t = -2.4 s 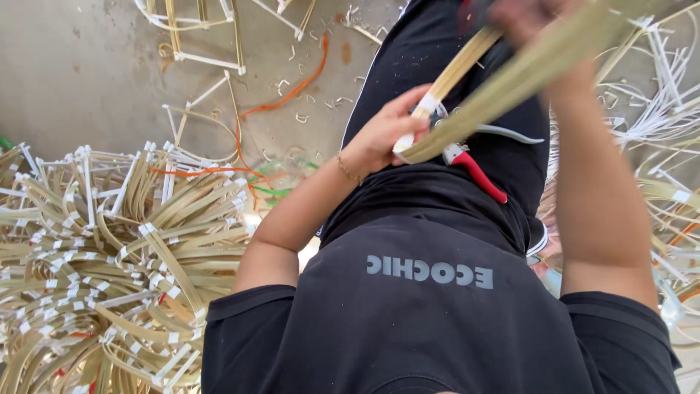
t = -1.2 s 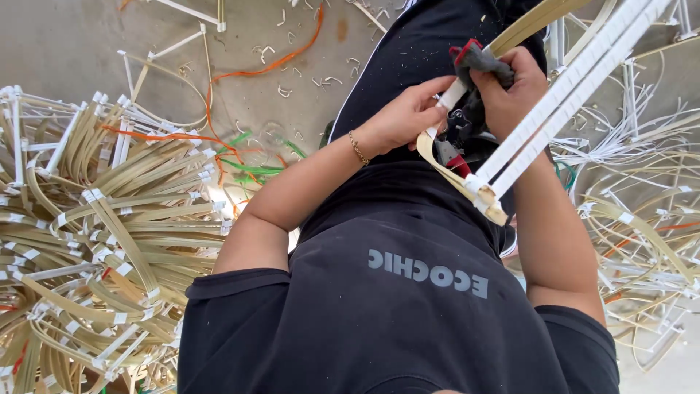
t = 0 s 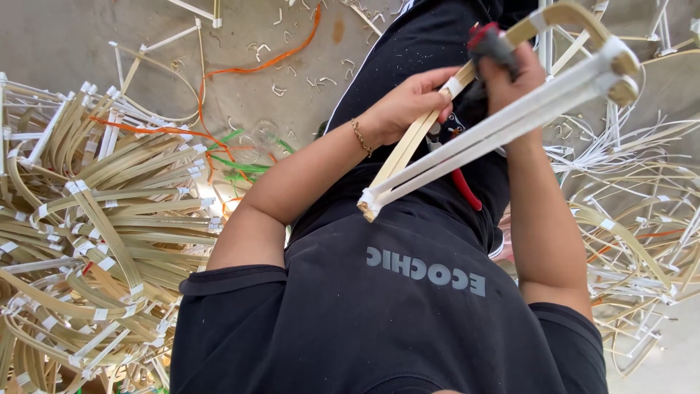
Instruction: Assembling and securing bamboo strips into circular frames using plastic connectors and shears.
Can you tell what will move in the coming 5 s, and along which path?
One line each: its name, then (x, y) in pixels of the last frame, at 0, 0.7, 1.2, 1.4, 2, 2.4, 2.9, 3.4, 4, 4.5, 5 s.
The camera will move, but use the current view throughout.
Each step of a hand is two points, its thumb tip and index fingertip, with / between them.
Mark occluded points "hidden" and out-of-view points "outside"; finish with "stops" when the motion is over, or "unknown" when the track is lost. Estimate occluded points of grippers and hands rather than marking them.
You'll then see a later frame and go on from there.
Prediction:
U-shaped bamboo frame with white crossbar: (498, 109) (554, 133) (576, 109) (576, 108) (553, 119) outside hidden hidden hidden hidden hidden
U-shaped bamboo frame with white crossbar: hidden hidden hidden hidden hidden (576, 64) (562, 31) (546, 36) (412, 117) (429, 109) (383, 109)
red-handled pruning shears: (454, 170) (454, 170) (454, 170) (454, 170) (454, 170) (454, 170) (454, 170) (454, 170) (454, 170) (454, 170) (486, 153)
gray cloth glove with red trim: (487, 60) (532, 81) (507, 65) (538, 37) (566, 78) (552, 131) hidden hidden hidden hidden hidden
left hand: (448, 94)/(466, 66) (443, 91)/(449, 68) (447, 125)/(471, 101) (444, 130)/(466, 105) (437, 137)/(459, 115) outside (381, 66)/(388, 57) (460, 42)/outside (422, 9)/outside outside (426, 26)/(433, 31)
right hand: (485, 62)/(492, 43) (526, 72)/(530, 62) (513, 65)/(535, 47) (505, 74)/(557, 47) (550, 58)/(563, 47) (551, 128)/(555, 121) (542, 81)/(556, 69) (591, 97)/(591, 72) (440, 237)/(433, 163) (437, 187)/(438, 153) (501, 184)/(511, 164)

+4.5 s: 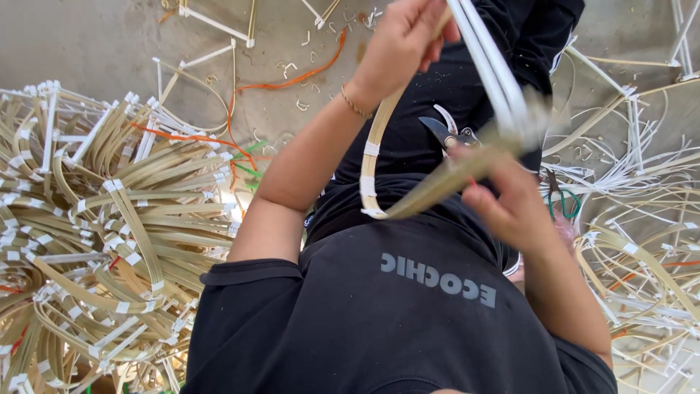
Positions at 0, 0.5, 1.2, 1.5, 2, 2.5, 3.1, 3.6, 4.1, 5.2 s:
U-shaped bamboo frame with white crossbar: (448, 120) (403, 120) (398, 212) (409, 214) (395, 180) (427, 150) (402, 186) (407, 208) (397, 175) (472, 93)
red-handled pruning shears: (454, 140) (502, 168) (507, 187) (506, 189) (515, 154) (559, 116) (522, 178) (513, 182) (495, 165) hidden
left hand: (440, 4)/(456, 18) (448, 43)/(454, 48) (470, 135)/(488, 133) (471, 147)/(487, 148) (461, 104)/(476, 99) (449, 94)/(473, 76) (481, 129)/(480, 138) (483, 136)/(468, 151) (465, 129)/(455, 141) (402, 110)/(401, 74)
right hand: (453, 195)/(456, 163) (517, 199)/(527, 180) (498, 239)/(515, 171) (492, 235)/(512, 178) (494, 188)/(504, 172) (509, 147)/(529, 112) (500, 237)/(514, 173) (496, 233)/(517, 170) (487, 199)/(500, 166) (501, 210)/(520, 207)

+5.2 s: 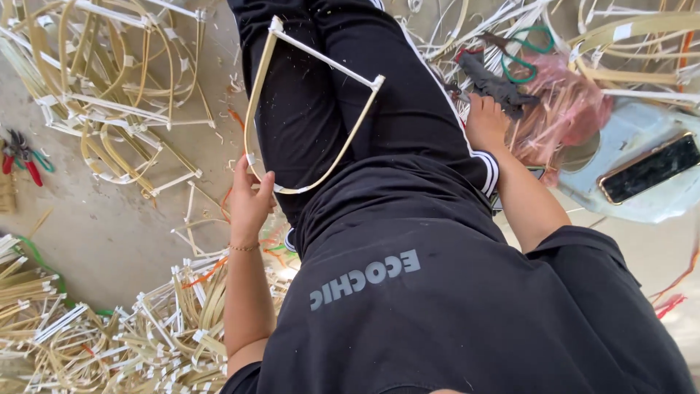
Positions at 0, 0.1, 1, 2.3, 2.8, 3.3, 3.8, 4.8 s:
U-shaped bamboo frame with white crossbar: (306, 104) (306, 107) (289, 104) (310, 76) (303, 90) (305, 107) (290, 97) (310, 125)
gray cloth glove with red trim: (492, 82) (492, 82) (335, 136) (304, 102) (293, 103) (284, 95) (276, 89) (294, 109)
left hand: (271, 176)/(249, 154) (265, 176)/(255, 155) (295, 158)/(298, 132) (296, 152)/(304, 132) (301, 144)/(304, 123) (292, 142)/(290, 121) (299, 135)/(298, 116) (297, 136)/(296, 115)
right hand: (460, 119)/(471, 100) (469, 112)/(468, 100) (307, 127)/(314, 119) (288, 123)/(291, 96) (283, 119)/(287, 101) (279, 113)/(288, 108) (272, 108)/(283, 100) (279, 118)/(297, 113)

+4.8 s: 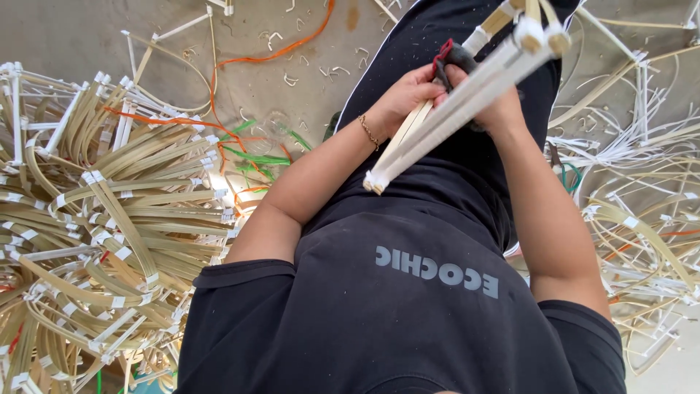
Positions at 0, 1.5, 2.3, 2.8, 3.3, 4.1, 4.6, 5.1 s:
U-shaped bamboo frame with white crossbar: (465, 93) (542, 119) (522, 66) (510, 66) (494, 50) (491, 53) (474, 58) (492, 95)
gray cloth glove with red trim: (452, 63) (544, 64) (495, 59) (479, 67) (465, 75) (461, 79) (539, 95) hidden
left hand: (444, 88)/(456, 71) (452, 115)/(475, 99) (446, 105)/(461, 82) (447, 111)/(466, 92) (444, 107)/(461, 87) (443, 113)/(463, 87) (444, 106)/(468, 96) (456, 145)/(488, 156)
right hand: (458, 62)/(467, 73) (553, 77)/(552, 68) (501, 51)/(522, 42) unknown

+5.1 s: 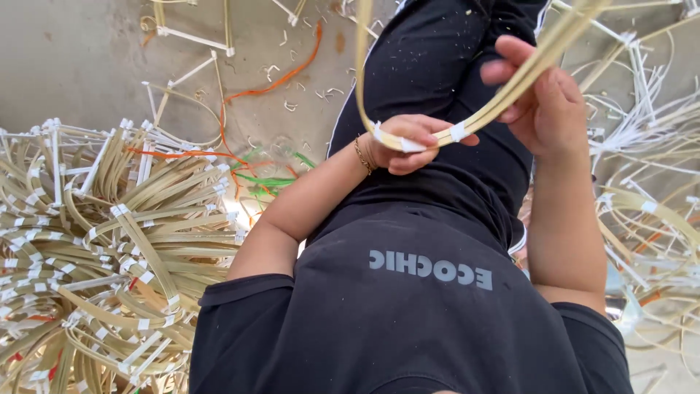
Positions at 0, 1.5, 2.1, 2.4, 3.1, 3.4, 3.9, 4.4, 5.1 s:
U-shaped bamboo frame with white crossbar: (459, 77) (465, 69) (453, 71) (433, 83) (429, 84) (430, 82) (435, 60) (429, 64) (483, 44)
left hand: (433, 131)/(468, 137) (393, 63)/(388, 33) (369, 29)/(368, 10) (357, 28)/(363, 25) outside/(363, 1) outside/(368, 3) outside outside/(371, 24) (376, 19)/(388, 13)
right hand: (537, 70)/(511, 56) (519, 85)/(513, 68) (492, 123)/(500, 102) (472, 153)/(482, 130) (470, 141)/(478, 125) (470, 141)/(478, 123) (474, 158)/(456, 138) (477, 116)/(462, 128) (582, 64)/(554, 62)

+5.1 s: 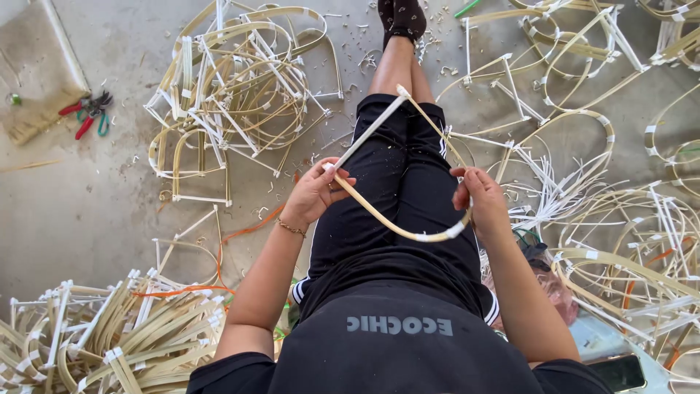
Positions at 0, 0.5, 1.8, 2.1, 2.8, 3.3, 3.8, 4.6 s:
U-shaped bamboo frame with white crossbar: (405, 170) (239, 62) hidden hidden hidden hidden hidden hidden
U-shaped bamboo frame with white crossbar: (552, 153) (552, 153) (552, 153) (518, 133) (331, 166) (253, 201) (366, 164) (364, 173)
left hand: (330, 166)/(338, 161) (219, 120)/(229, 121) (387, 178)/(375, 160) (386, 179)/(373, 161) (331, 144)/(337, 130) (327, 148)/(336, 151) (365, 193)/(348, 153) (343, 164)/(345, 147)
right hand: (472, 171)/(456, 173) (452, 179)/(444, 169) (478, 202)/(489, 195) (510, 189)/(515, 176) (422, 240)/(414, 241) (409, 232)/(408, 230) (427, 197)/(419, 192) (443, 220)/(459, 198)

